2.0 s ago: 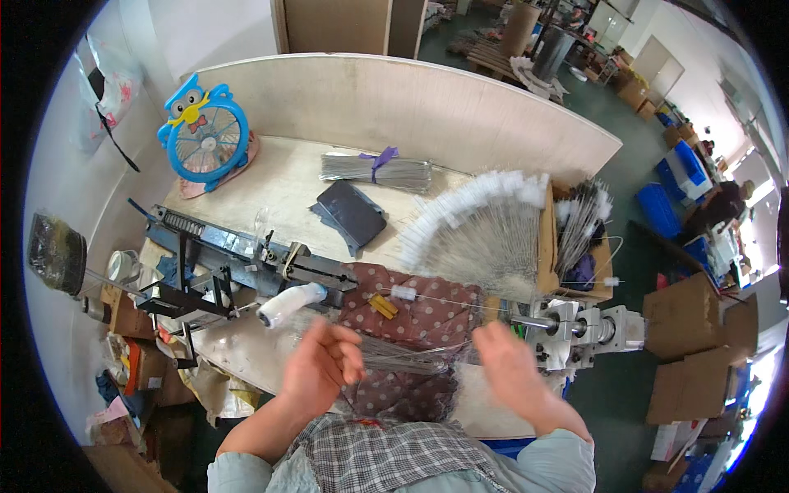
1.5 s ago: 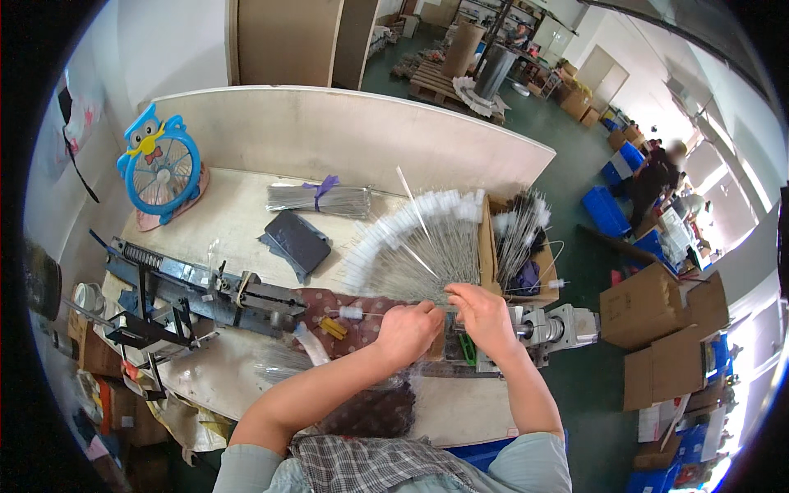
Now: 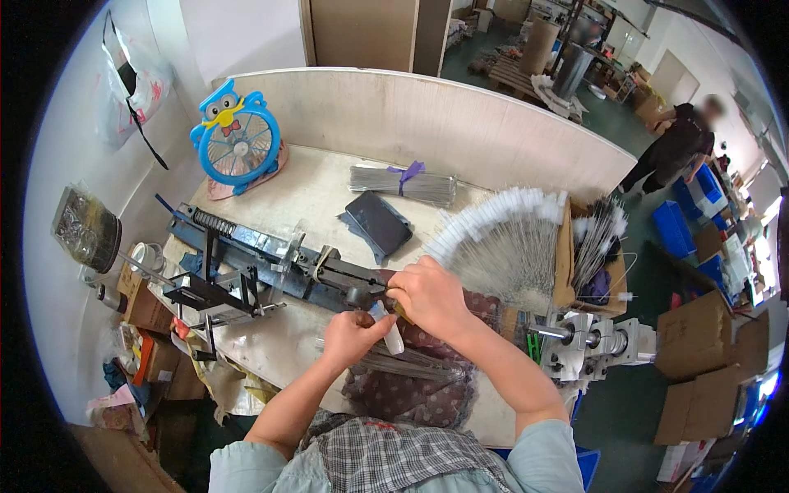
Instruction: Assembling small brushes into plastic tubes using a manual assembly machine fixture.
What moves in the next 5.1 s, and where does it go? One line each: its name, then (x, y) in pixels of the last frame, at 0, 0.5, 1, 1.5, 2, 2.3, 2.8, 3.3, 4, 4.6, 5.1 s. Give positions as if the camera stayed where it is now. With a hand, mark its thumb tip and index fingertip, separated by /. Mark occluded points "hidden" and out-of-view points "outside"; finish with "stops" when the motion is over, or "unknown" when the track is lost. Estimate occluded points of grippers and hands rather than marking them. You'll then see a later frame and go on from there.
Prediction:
white-wrapped lever handle: (390, 333) (369, 321) (374, 329) stops
small yellow bristle clip: hidden (397, 309) (402, 331) (449, 303) (449, 309) (449, 307) (455, 315) (449, 314) (403, 296) stops
thin wire brush stem: (469, 313) (451, 307) (451, 307) (451, 307) (451, 307) (451, 307) (451, 307) (451, 307) (451, 307) hidden hidden
white bristle tuft: hidden hidden hidden hidden (259, 315) (332, 315) (442, 303) (409, 294) (397, 295) (396, 293) (402, 296)
left hand: (389, 322)/(371, 336) (385, 333)/(377, 331) (257, 314)/(268, 318) (317, 313)/(331, 319) (257, 313)/(265, 317) (327, 322)/(333, 325) (437, 312)/(445, 313) (408, 302)/(416, 308) (377, 292)/(407, 299) (394, 301)/(400, 299) (396, 301)/(402, 297)
right hand: (394, 295)/(395, 289) (402, 323)/(403, 311) (409, 337)/(413, 327) (463, 308)/(461, 296) (464, 311)/(462, 299) (463, 310)/(461, 300) (470, 316)/(467, 303) (461, 315)/(460, 302) (411, 299)/(413, 291) (414, 309)/(412, 294) (414, 310)/(412, 291)

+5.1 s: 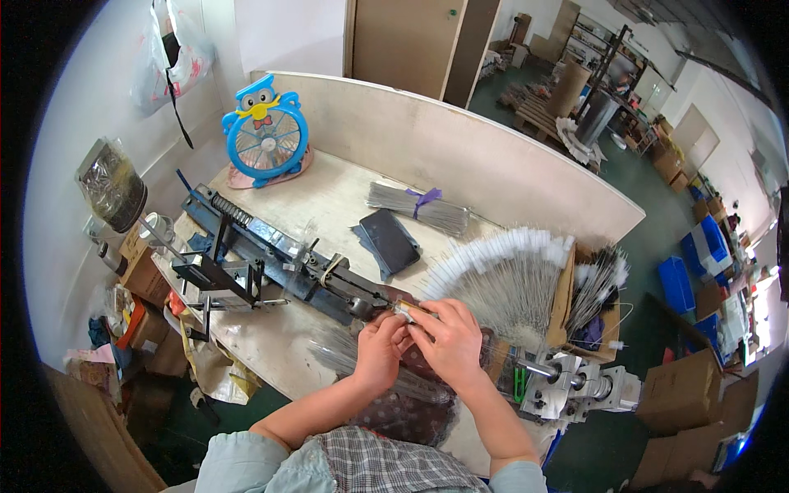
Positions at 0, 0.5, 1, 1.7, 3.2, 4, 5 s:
white-wrapped lever handle: (372, 340) (372, 340) (372, 340) (372, 340) (372, 340) (372, 340) (337, 318)
small yellow bristle clip: (406, 309) (406, 312) (406, 312) (406, 319) (398, 331) (398, 331) hidden
white bristle tuft: (403, 314) (405, 313) (407, 313) (410, 318) (401, 318) (411, 334) hidden
thin wire brush stem: hidden hidden hidden hidden (412, 371) (498, 340) (472, 343)
left hand: (397, 318)/(403, 315) (401, 318)/(406, 316) (397, 317)/(403, 314) (400, 320)/(406, 317) (363, 343)/(363, 331) (478, 347)/(479, 343) (327, 297)/(356, 332)
right hand: (414, 329)/(415, 310) (418, 329)/(421, 312) (417, 331)/(420, 315) (434, 341)/(439, 329) (461, 398)/(453, 384) (525, 334)/(526, 325) (391, 311)/(396, 308)

